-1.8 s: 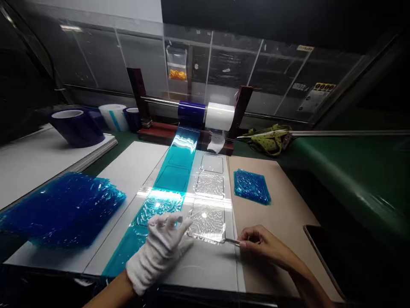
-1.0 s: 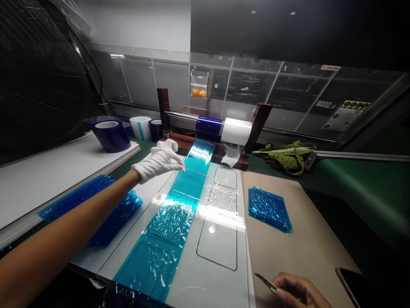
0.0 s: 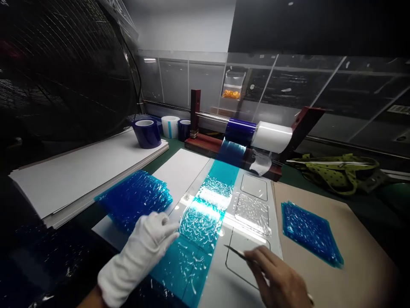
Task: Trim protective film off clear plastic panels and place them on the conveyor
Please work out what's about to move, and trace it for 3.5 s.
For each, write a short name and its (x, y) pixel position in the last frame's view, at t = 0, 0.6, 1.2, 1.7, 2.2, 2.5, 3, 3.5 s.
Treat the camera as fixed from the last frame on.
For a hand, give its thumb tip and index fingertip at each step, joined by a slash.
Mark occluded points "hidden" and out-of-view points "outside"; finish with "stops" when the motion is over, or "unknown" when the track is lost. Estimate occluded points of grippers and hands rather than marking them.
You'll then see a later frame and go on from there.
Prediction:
slim metal craft knife: hidden (204, 244) (266, 268) (339, 297) (360, 235) (265, 222) (211, 202) (262, 236)
blue film offcut: (184, 269) (184, 269) (174, 276) (272, 255) (310, 230) stops
left hand: (179, 228)/(175, 231) (159, 254)/(159, 255) (151, 281)/outside unknown

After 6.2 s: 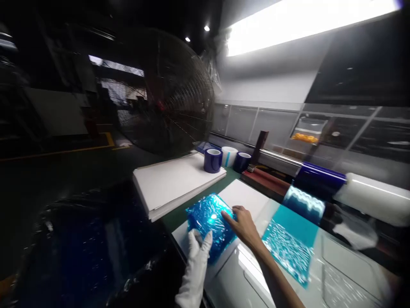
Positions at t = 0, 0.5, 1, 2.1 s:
stack of blue-filmed panels: (211, 221) (219, 223) outside outside
left hand: (208, 233)/(195, 231) (209, 244)/(194, 234) outside/(257, 265) outside/(285, 275)
right hand: (224, 210)/(229, 215) (228, 219)/(236, 205) outside outside

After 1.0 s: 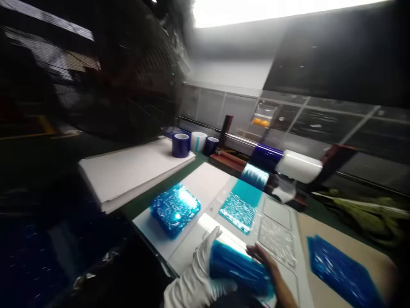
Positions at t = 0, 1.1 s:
stack of blue-filmed panels: (240, 269) (257, 276)
left hand: (233, 288)/(211, 230) (255, 274)/(232, 232)
right hand: (252, 292)/(262, 248) (271, 302)/(282, 259)

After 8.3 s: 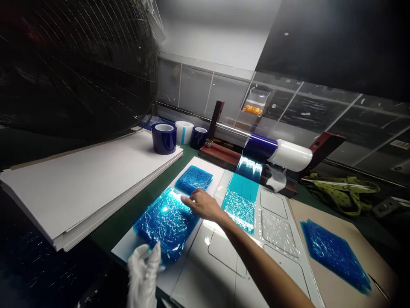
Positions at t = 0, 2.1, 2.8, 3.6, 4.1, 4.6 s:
stack of blue-filmed panels: (167, 221) (271, 240) outside outside outside outside
right hand: (181, 197)/(191, 209) (273, 253)/(307, 231) outside outside outside (276, 294)/outside

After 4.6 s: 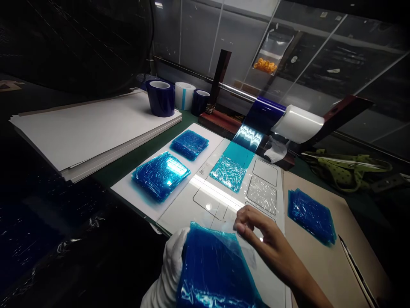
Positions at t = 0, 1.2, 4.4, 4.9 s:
stack of blue-filmed panels: (215, 272) (229, 255) (192, 215) (192, 215)
left hand: (201, 253)/(187, 230) (210, 244)/(226, 243) unknown
right hand: (235, 224)/(236, 235) (333, 260)/(328, 257) (144, 180)/(170, 149) (147, 178)/(167, 148)

